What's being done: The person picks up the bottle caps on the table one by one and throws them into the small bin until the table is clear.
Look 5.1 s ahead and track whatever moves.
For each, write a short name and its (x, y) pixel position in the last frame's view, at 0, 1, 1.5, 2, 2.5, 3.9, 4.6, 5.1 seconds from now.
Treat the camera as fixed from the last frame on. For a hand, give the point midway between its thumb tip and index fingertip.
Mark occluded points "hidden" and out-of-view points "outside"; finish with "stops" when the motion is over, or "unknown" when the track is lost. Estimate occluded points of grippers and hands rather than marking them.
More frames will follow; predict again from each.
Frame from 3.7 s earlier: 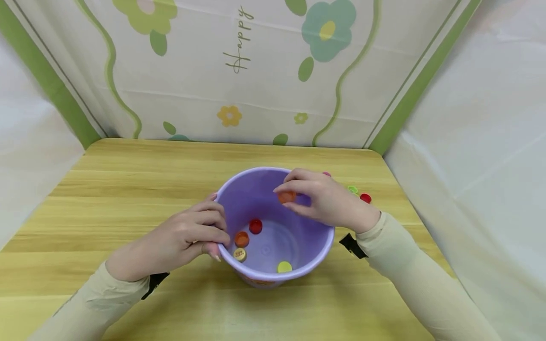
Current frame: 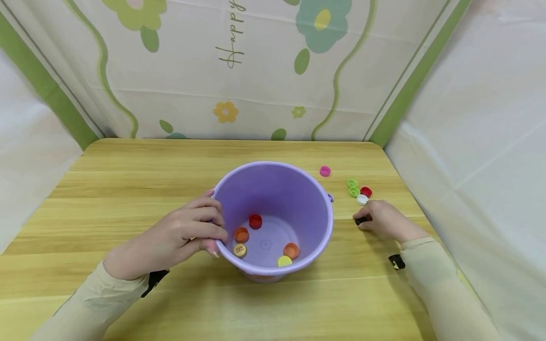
black bottle cap: (361, 221) (362, 190) (325, 187) (301, 195) (296, 195) (268, 220) stops
right hand: (358, 224) (358, 193) (320, 190) (297, 200) (291, 200) (343, 166) (359, 187) (362, 200)

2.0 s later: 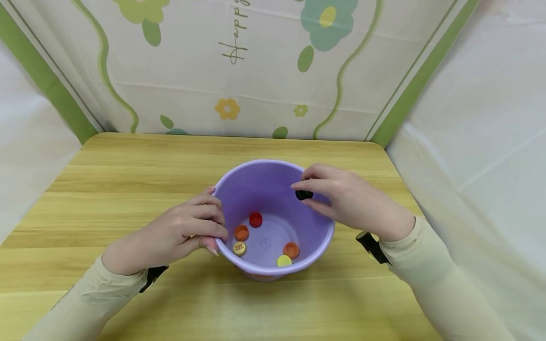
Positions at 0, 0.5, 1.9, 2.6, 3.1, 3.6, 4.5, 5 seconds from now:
black bottle cap: (304, 194) (299, 194) (270, 219) stops
white bottle cap: (364, 200) (364, 200) (364, 200) (364, 200) (363, 199) (364, 199) (366, 175) (333, 176)
right hand: (299, 200) (293, 200) (346, 166) (361, 187) (364, 201) (362, 200) (361, 176) (328, 178)

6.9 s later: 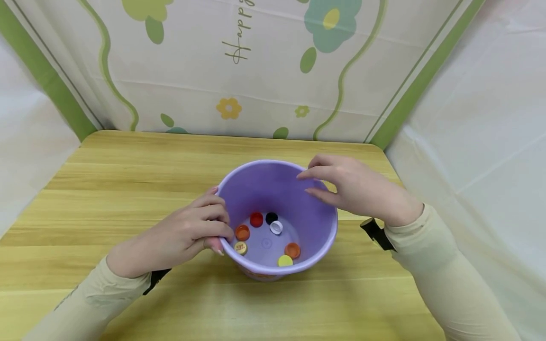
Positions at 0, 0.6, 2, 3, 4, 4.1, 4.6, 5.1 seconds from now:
red bottle cap: (368, 195) (368, 195) (365, 192) (365, 190) (370, 189) (372, 188) (356, 167) (322, 183)
right hand: (305, 188) (346, 166) (364, 194) (364, 196) (368, 194) (369, 192) (354, 170) (317, 188)

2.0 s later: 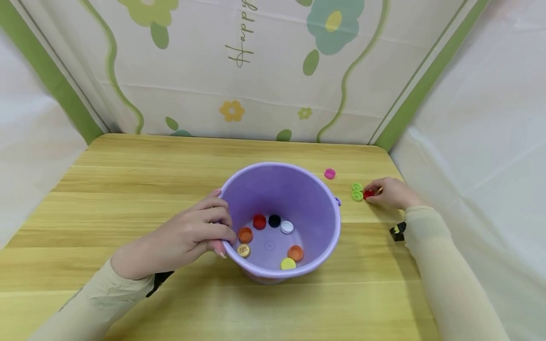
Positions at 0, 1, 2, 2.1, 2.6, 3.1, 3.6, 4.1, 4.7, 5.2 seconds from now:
red bottle cap: (369, 194) (369, 192) (374, 191) (376, 190) (359, 170) (324, 186) (316, 194) (317, 196) (280, 241) (280, 241)
right hand: (368, 196) (368, 198) (372, 196) (372, 194) (357, 172) (319, 190) (312, 199) (312, 202) (320, 191) (360, 168)

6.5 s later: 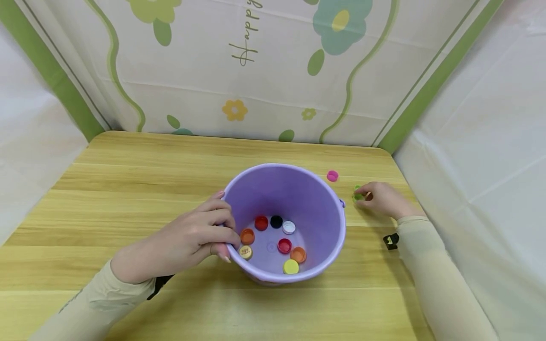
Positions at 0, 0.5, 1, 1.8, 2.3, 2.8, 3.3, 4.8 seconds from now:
green bottle cap: (359, 197) (353, 201) (353, 201) (359, 166) (328, 171) (289, 200) (276, 215) (262, 263)
right hand: (357, 200) (351, 204) (348, 205) (353, 168) (321, 173) (281, 208) (267, 224) (325, 157)

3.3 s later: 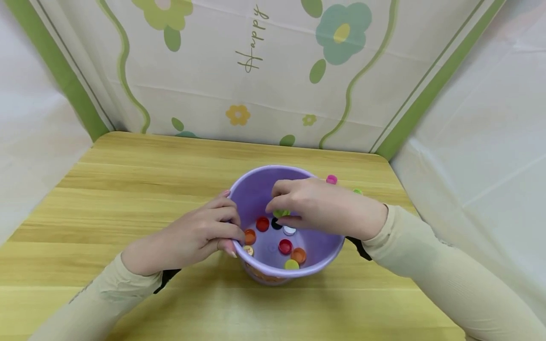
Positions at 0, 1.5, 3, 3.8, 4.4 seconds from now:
green bottle cap: (282, 213) (267, 259) stops
right hand: (272, 222) (327, 160) (354, 195) stops

